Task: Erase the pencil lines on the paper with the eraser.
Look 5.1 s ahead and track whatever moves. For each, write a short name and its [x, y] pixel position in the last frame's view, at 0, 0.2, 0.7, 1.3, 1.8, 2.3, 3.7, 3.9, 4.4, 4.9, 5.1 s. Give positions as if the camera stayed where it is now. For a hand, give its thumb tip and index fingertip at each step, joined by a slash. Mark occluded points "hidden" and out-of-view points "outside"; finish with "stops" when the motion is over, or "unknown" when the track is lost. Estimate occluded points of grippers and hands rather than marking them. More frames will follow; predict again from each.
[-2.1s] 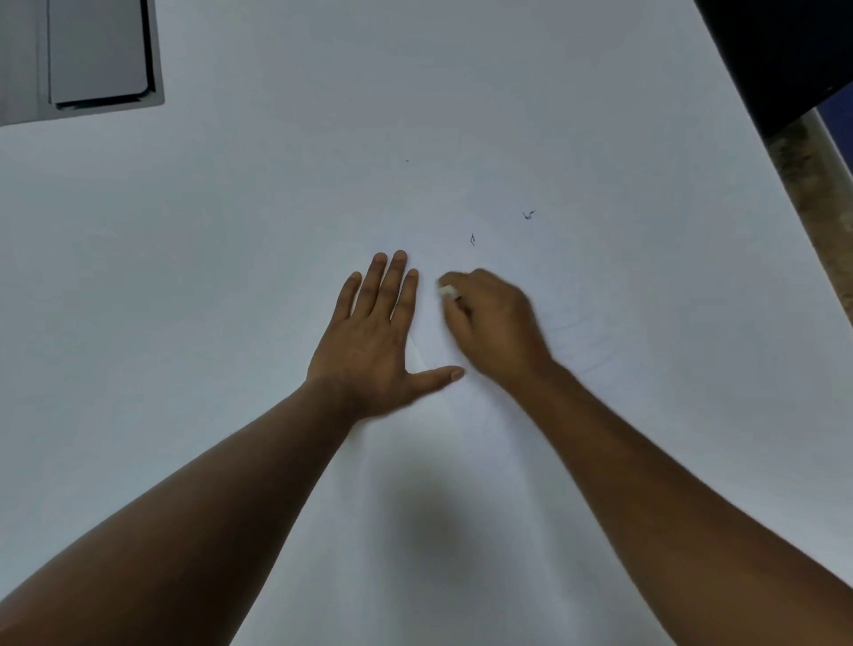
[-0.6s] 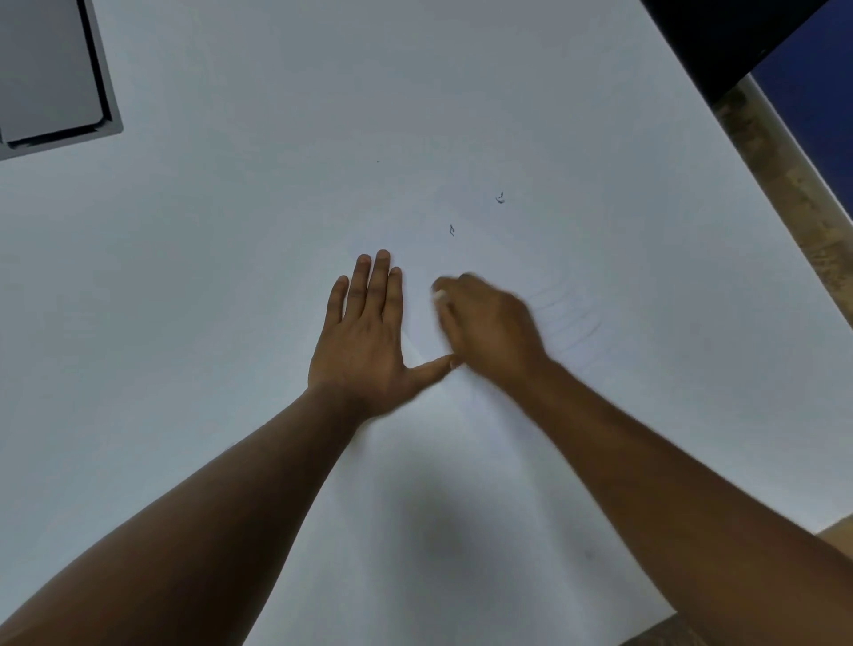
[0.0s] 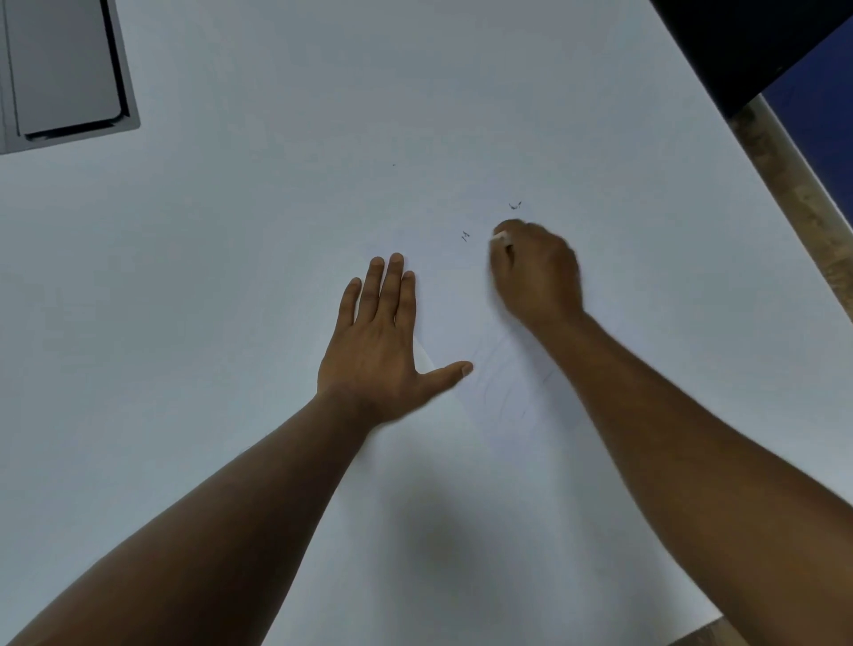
small white eraser: [501, 238] [443, 274] [520, 280] [458, 332] [483, 293] [476, 302] [540, 267] [532, 269] [507, 287] [579, 249] [552, 270]
left hand: [466, 355]/[405, 264] [467, 355]/[405, 265] [458, 345]/[417, 266] [467, 360]/[423, 272] [466, 360]/[422, 271] [465, 360]/[421, 272] [466, 359]/[434, 275] stops
right hand: [505, 239]/[500, 244] [446, 270]/[441, 268] [519, 278]/[511, 272] [458, 330]/[461, 348] [482, 290]/[479, 296] [473, 294]/[468, 303] [540, 263]/[533, 272] [531, 264]/[526, 275] [509, 278]/[502, 294] [581, 241]/[572, 255] [552, 265]/[543, 278]

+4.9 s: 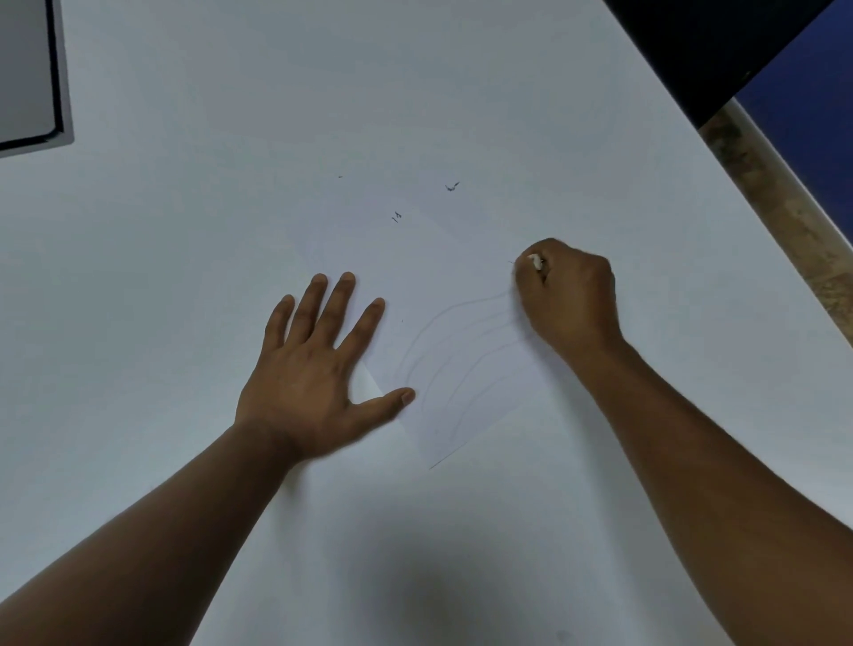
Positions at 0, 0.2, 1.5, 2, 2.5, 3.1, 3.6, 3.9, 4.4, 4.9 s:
small white eraser: [534, 261] [504, 284] [459, 301] [414, 341] [419, 341] [419, 334] [443, 308] [439, 313] [486, 285] [467, 301]
right hand: [535, 252]/[528, 268] [503, 278]/[497, 293] [455, 298]/[455, 299] [414, 346]/[425, 356] [411, 346]/[411, 341] [414, 336]/[416, 339] [440, 307]/[438, 312] [436, 310]/[434, 316] [484, 282]/[482, 297] [467, 296]/[468, 314]

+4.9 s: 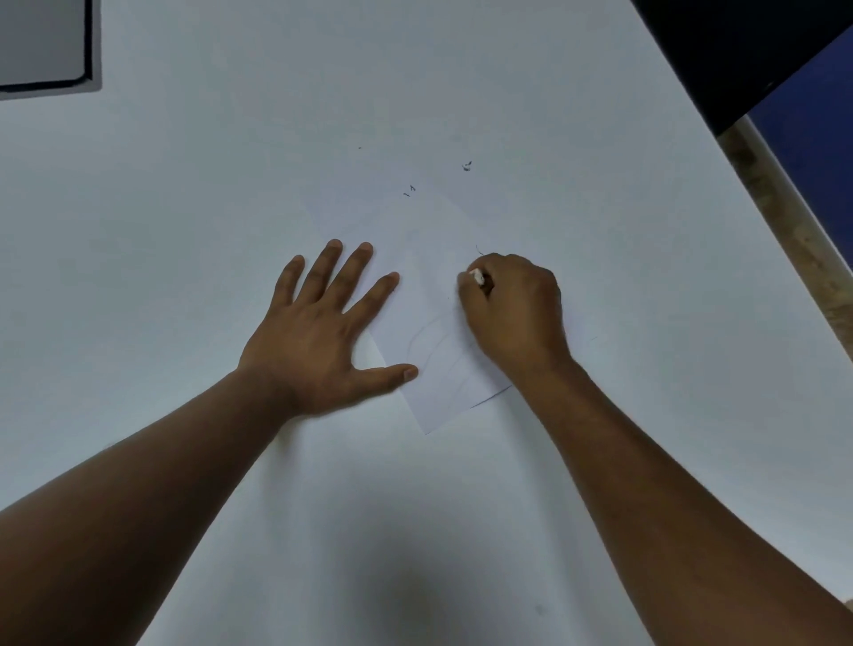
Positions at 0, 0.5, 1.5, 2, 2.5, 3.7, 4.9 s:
small white eraser: [476, 277] [552, 257] [586, 239] [490, 267] [405, 342] [435, 321] [434, 328]
left hand: [412, 360]/[391, 266] [413, 358]/[393, 267] [413, 359]/[393, 268] [410, 351]/[393, 268] [410, 362]/[394, 266] [387, 328]/[385, 265] [387, 328]/[385, 267]
right hand: [477, 271]/[476, 290] [551, 253]/[546, 268] [585, 238]/[568, 247] [490, 263]/[485, 277] [406, 344]/[404, 345] [439, 322]/[443, 319] [440, 331]/[450, 332]

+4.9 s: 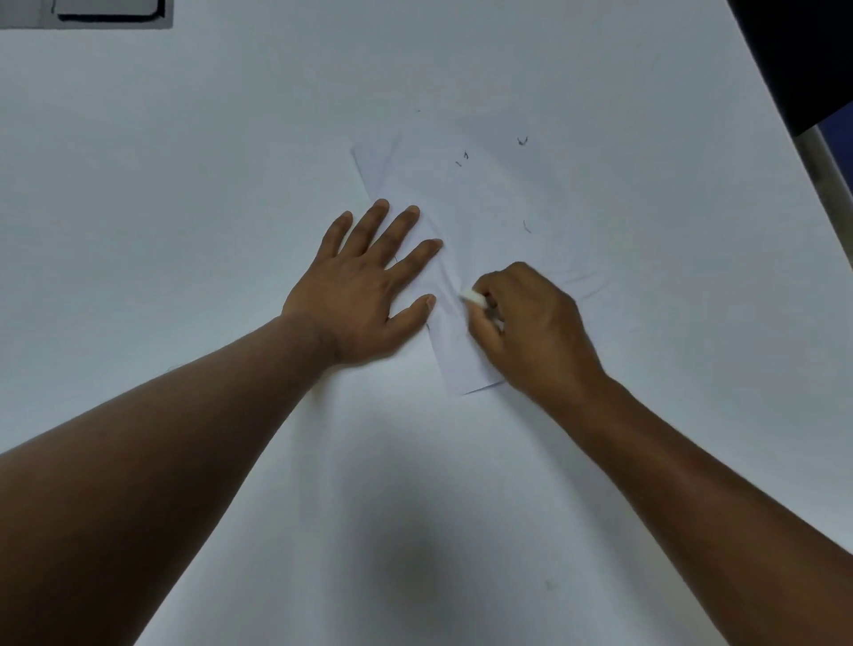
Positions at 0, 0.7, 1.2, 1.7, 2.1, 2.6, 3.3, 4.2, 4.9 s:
small white eraser: [475, 298] [501, 274] [463, 305] [542, 259] [603, 248] [546, 263] [587, 262] [591, 244] [539, 284]
left hand: [428, 293]/[431, 233] [444, 317]/[432, 232] [444, 316]/[432, 231] [445, 317]/[433, 230] [444, 314]/[433, 230] [431, 287]/[422, 225] [538, 312]/[523, 221] [537, 311]/[518, 213] [444, 220]/[437, 173]
right hand: [481, 302]/[490, 304] [500, 270]/[512, 280] [462, 306]/[470, 311] [545, 254]/[549, 268] [601, 246]/[608, 259] [560, 259]/[546, 258] [584, 256]/[589, 266] [588, 239]/[595, 247] [534, 284]/[542, 295]

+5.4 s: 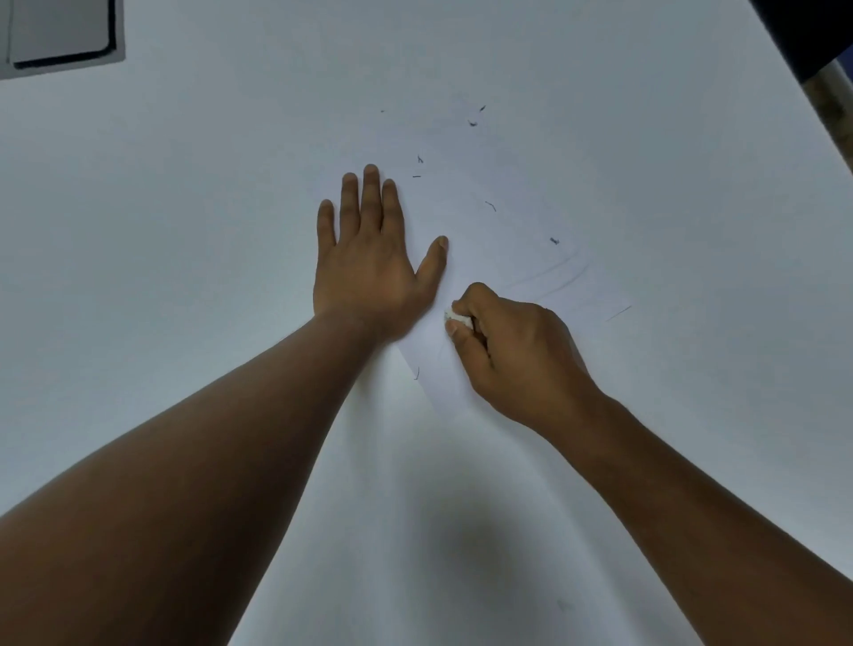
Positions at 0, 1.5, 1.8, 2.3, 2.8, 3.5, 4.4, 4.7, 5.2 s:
small white eraser: [458, 318] [534, 269] [479, 302] [543, 264] [566, 229] [469, 293] [436, 333] [482, 402] [478, 390]
right hand: [454, 319]/[474, 329] [532, 265]/[543, 274] [475, 298]/[489, 305] [535, 258]/[545, 266] [565, 225]/[569, 221] [474, 289]/[481, 294] [459, 337]/[438, 323] [507, 398]/[484, 392] [495, 385]/[479, 381]

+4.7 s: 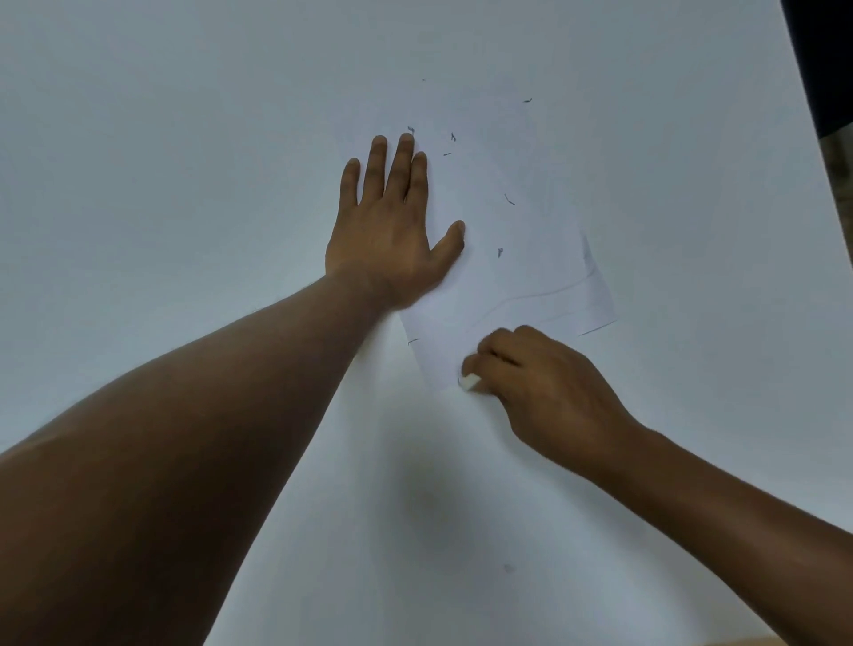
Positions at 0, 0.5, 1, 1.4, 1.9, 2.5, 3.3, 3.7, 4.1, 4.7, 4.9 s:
small white eraser: [469, 381] [468, 369] [454, 343] [470, 369] [477, 367] [472, 320] [524, 277] [563, 258] [597, 218] [588, 226] [532, 245]
right hand: [493, 381]/[473, 373] [484, 368]/[471, 361] [467, 346]/[454, 337] [488, 374]/[477, 369] [485, 371]/[477, 367] [477, 317]/[474, 321] [527, 269]/[522, 287] [559, 252]/[560, 269] [593, 212]/[595, 233] [587, 223]/[586, 239] [533, 241]/[537, 253]

